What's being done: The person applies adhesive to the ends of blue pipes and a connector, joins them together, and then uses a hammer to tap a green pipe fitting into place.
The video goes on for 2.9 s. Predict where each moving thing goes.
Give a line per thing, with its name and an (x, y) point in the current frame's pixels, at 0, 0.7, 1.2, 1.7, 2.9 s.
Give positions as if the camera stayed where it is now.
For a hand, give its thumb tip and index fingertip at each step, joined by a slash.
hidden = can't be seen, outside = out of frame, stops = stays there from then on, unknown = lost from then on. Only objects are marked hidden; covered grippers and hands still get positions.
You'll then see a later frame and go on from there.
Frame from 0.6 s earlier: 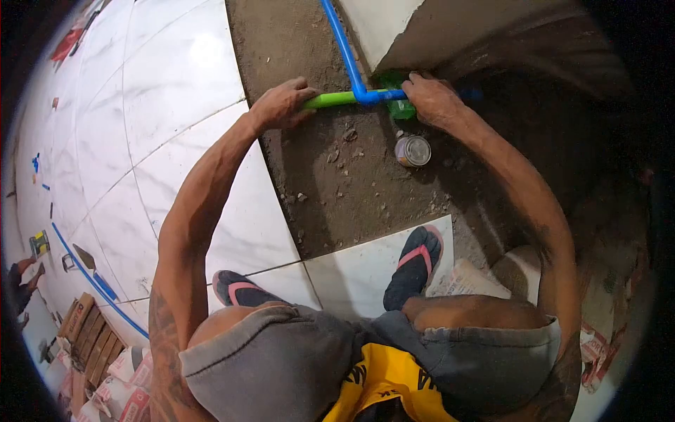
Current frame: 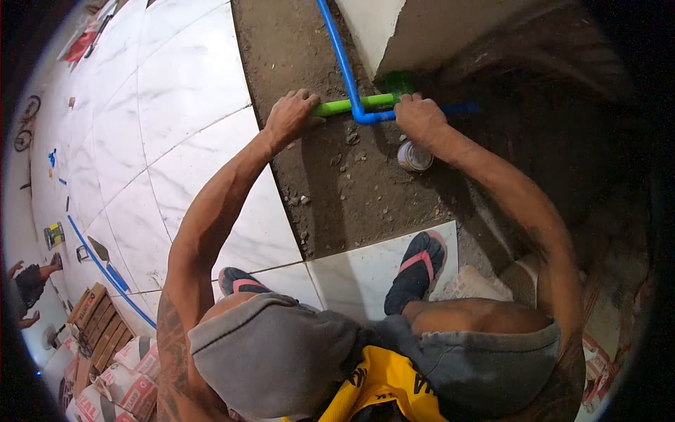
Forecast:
left hand: (320, 120)/(316, 101) (319, 59)/(303, 66) (339, 52)/(346, 64) (346, 51)/(354, 61) (347, 52)/(356, 61)
right hand: (404, 120)/(408, 112) (377, 131)/(370, 148) (378, 128)/(367, 136) (363, 124)/(357, 132) (358, 114)/(346, 121)

